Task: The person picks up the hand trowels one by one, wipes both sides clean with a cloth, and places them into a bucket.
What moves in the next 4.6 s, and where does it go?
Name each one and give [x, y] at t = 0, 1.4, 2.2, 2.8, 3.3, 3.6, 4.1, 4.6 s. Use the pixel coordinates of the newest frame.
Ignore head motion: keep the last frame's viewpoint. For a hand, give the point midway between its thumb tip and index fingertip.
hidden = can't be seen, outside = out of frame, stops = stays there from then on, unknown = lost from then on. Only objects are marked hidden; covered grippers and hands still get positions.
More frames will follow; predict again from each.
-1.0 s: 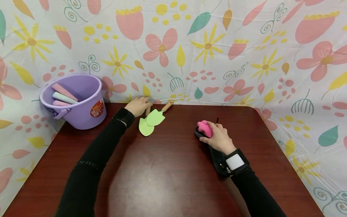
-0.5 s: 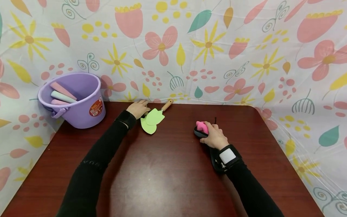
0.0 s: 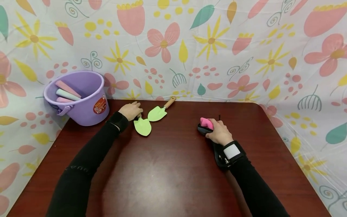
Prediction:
larger green trowel with wooden handle: [140, 122] [149, 118] [163, 115] [172, 110] [168, 112] [166, 112] [173, 108] [173, 109]
pink and dark gray cloth: [210, 134] [216, 128] [204, 116] [190, 111] [182, 109] [180, 108] [189, 108] [195, 107]
left hand: [144, 114] [142, 124] [158, 124] [173, 117] stops
right hand: [213, 127] [219, 117] [206, 104] [194, 102] [185, 106] [183, 107] [192, 105] [200, 102]

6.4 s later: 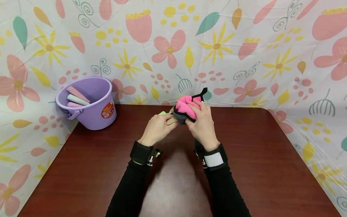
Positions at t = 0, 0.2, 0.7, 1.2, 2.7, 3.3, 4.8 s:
larger green trowel with wooden handle: [175, 119] [182, 118] [182, 116] [179, 113] [180, 112] [183, 113] [174, 120]
pink and dark gray cloth: [188, 112] [195, 112] [205, 112] [202, 112] [198, 113] [205, 109] [186, 113]
right hand: [192, 112] [198, 110] [210, 107] [207, 108] [204, 109] [212, 104] [188, 115]

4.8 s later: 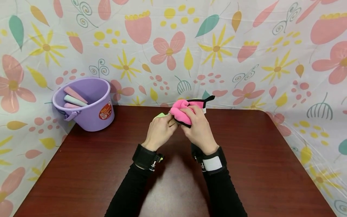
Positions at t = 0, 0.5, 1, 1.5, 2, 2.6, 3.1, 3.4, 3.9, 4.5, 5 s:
larger green trowel with wooden handle: [173, 122] [190, 118] [195, 118] [198, 121] [198, 121] [192, 120] [191, 121] [189, 120] [183, 114] [176, 106] [185, 113]
pink and dark gray cloth: [185, 115] [203, 113] [221, 114] [223, 116] [199, 115] [198, 115] [210, 112] [220, 109] [225, 112] [200, 117] [200, 120]
left hand: [181, 123] [189, 126] [194, 126] [198, 126] [198, 130] [189, 129] [186, 130] [187, 129] [183, 123] [177, 118] [185, 122]
right hand: [187, 117] [207, 109] [226, 103] [231, 103] [223, 110] [218, 102] [231, 97] [242, 97] [248, 99] [214, 103] [213, 105]

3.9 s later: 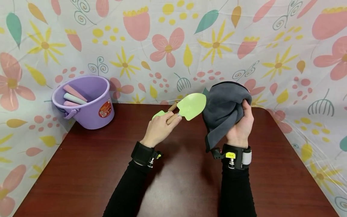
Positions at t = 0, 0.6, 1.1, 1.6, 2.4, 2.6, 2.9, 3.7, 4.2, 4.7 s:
larger green trowel with wooden handle: [182, 112] [175, 104] [184, 110] [185, 114] [180, 113] [180, 112] [182, 112] [192, 121] [188, 120] [182, 113]
pink and dark gray cloth: [225, 109] [199, 115] [199, 117] [212, 111] [222, 109] [216, 114] [205, 118] [207, 117] [214, 115] [209, 119]
left hand: [182, 121] [176, 116] [184, 119] [181, 125] [180, 121] [181, 120] [182, 121] [185, 130] [183, 129] [179, 124]
right hand: [248, 96] [214, 100] [212, 102] [230, 98] [243, 94] [232, 96] [217, 99] [226, 102] [231, 98] [224, 99]

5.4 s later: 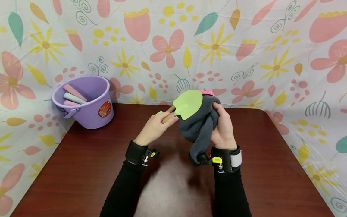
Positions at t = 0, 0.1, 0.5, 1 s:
larger green trowel with wooden handle: [179, 110] [179, 111] [180, 112] [156, 109]
pink and dark gray cloth: [200, 120] [203, 120] [216, 118] [224, 121]
left hand: [180, 121] [180, 121] [179, 123] [154, 118]
right hand: [215, 101] [218, 100] [235, 99] [241, 103]

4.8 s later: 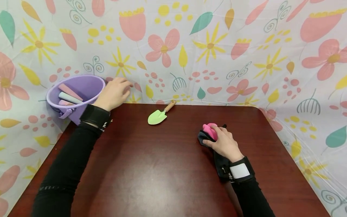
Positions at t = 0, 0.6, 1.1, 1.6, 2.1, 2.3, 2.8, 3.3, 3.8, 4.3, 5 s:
smaller green trowel with wooden handle: [162, 113] [162, 113] [163, 113] [161, 115] [155, 116] [156, 115] [157, 110] [164, 110] [172, 103] [171, 109] [183, 108]
pink and dark gray cloth: [212, 142] [212, 142] [212, 142] [211, 141] [210, 144] [208, 143] [202, 130] [195, 119] [187, 104] [184, 102] [206, 103]
left hand: [137, 89] [169, 102] [175, 107] [170, 109] [160, 108] [158, 110] [154, 111] [162, 114] [174, 111] [177, 113] [185, 114]
right hand: [213, 134] [215, 136] [213, 135] [212, 135] [213, 132] [213, 131] [210, 118] [202, 105] [182, 98] [180, 100] [207, 92]

